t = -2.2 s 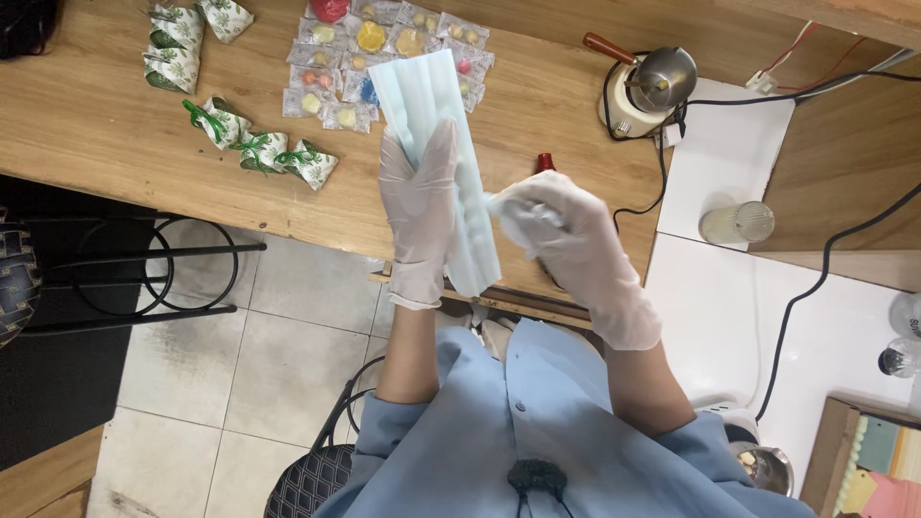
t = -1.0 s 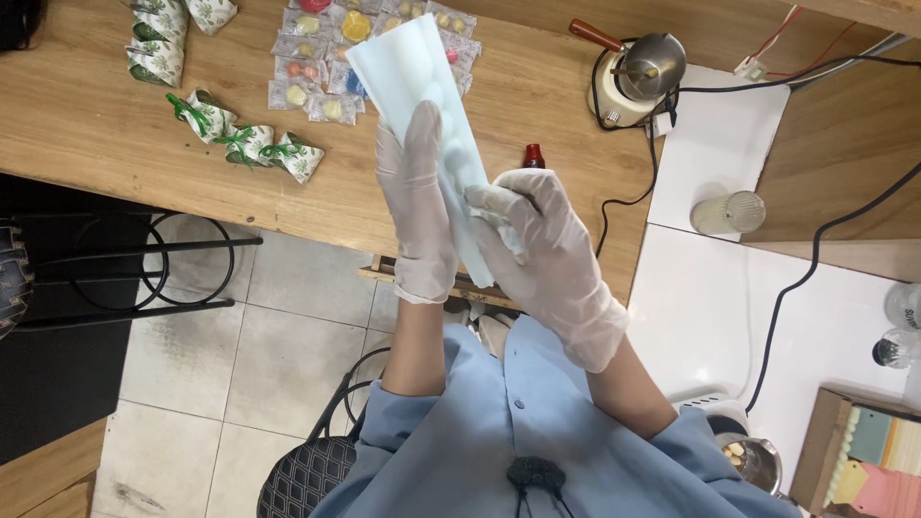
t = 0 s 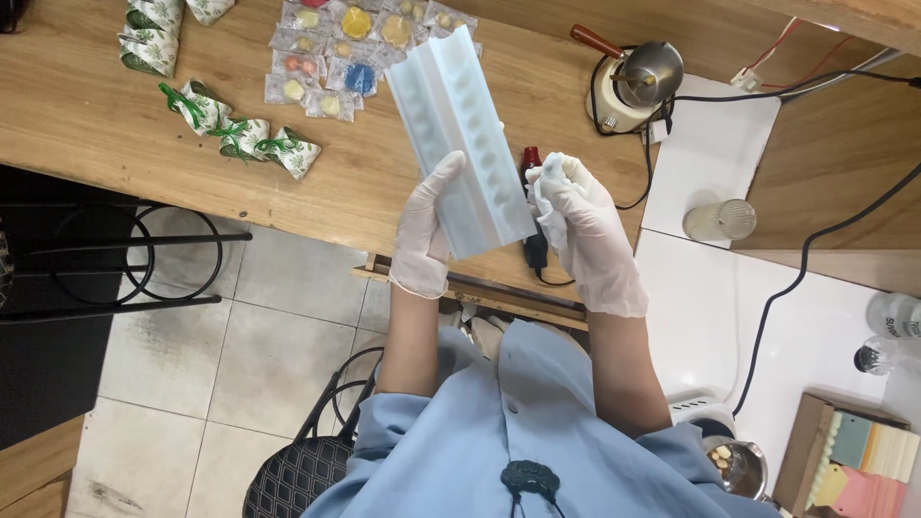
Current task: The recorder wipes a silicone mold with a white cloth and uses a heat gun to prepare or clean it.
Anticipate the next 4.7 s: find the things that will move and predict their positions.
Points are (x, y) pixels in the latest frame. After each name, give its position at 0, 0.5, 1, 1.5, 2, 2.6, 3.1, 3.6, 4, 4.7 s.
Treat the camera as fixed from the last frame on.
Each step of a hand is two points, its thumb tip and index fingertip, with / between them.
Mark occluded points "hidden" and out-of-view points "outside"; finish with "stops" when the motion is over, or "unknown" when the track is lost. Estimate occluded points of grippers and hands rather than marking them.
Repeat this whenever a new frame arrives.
light blue silicone mold: (462, 144) (460, 152) (445, 142) (437, 131) (439, 126) (438, 105) (409, 116) (407, 127) (394, 154) (394, 157)
crumpled white cloth: (548, 190) (567, 202) (558, 201) (554, 183) (512, 170) (501, 150) (455, 173) (459, 164) (457, 179) (491, 209)
left hand: (458, 158)/(475, 134) (485, 164)/(494, 132) (471, 163)/(471, 118) (464, 156)/(466, 107) (478, 152)/(467, 110) (480, 146)/(451, 109) (440, 135)/(420, 108) (424, 149)/(394, 120) (429, 159)/(413, 142) (434, 173)/(438, 161)
right hand: (549, 181)/(545, 164) (577, 167)/(573, 182) (583, 183)/(574, 187) (561, 173)/(540, 158) (504, 173)/(520, 138) (495, 158)/(504, 141) (454, 183)/(454, 174) (469, 179)/(465, 160) (466, 201)/(463, 181) (488, 210)/(477, 207)

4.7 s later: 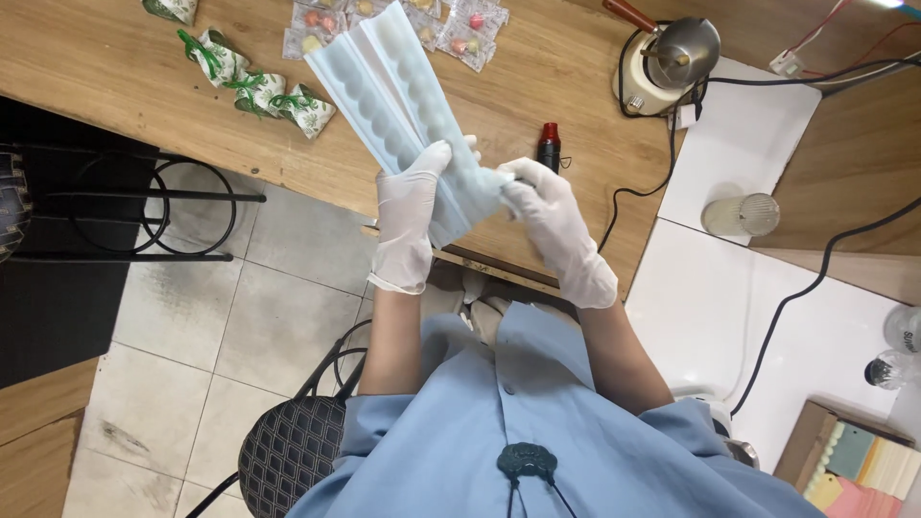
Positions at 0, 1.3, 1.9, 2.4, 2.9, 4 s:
light blue silicone mold: (407, 125) (414, 129) (433, 118) (457, 116) (438, 108) (510, 227)
crumpled white cloth: (504, 187) (523, 167) (526, 165) (513, 169) (525, 208) (588, 105)
left hand: (447, 145)/(453, 132) (437, 149)/(417, 129) (451, 138)/(441, 124) (470, 135)/(463, 120) (465, 129)/(455, 116) (509, 196)/(522, 187)
right hand: (500, 189)/(490, 184) (526, 164)/(514, 155) (504, 168)/(503, 160) (513, 187)/(499, 162) (518, 208)/(509, 192) (571, 117)/(569, 135)

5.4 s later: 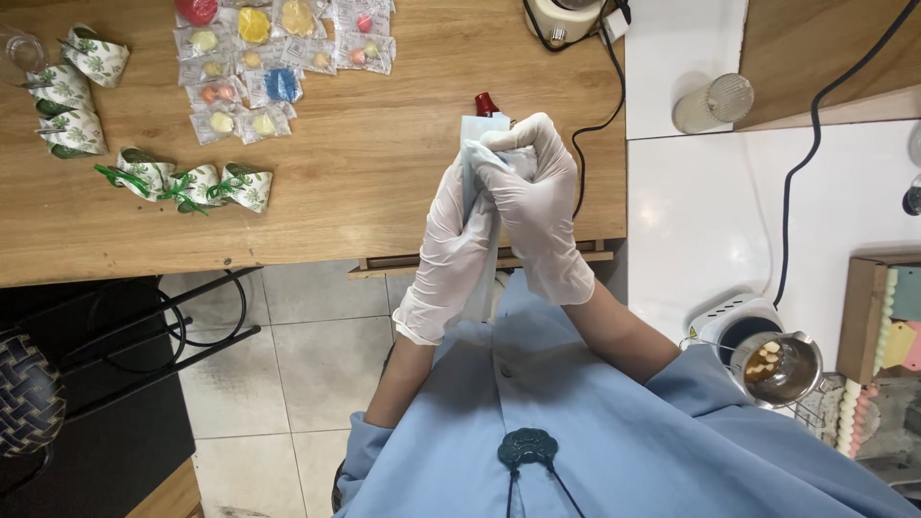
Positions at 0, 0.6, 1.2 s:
light blue silicone mold: (482, 219) (489, 237) (481, 251)
crumpled white cloth: (504, 158) (503, 158) (547, 124)
left hand: (488, 195)/(478, 143) (487, 193)/(484, 142) (482, 200)/(492, 159)
right hand: (468, 154)/(491, 154) (474, 167)/(483, 105) (526, 118)/(517, 95)

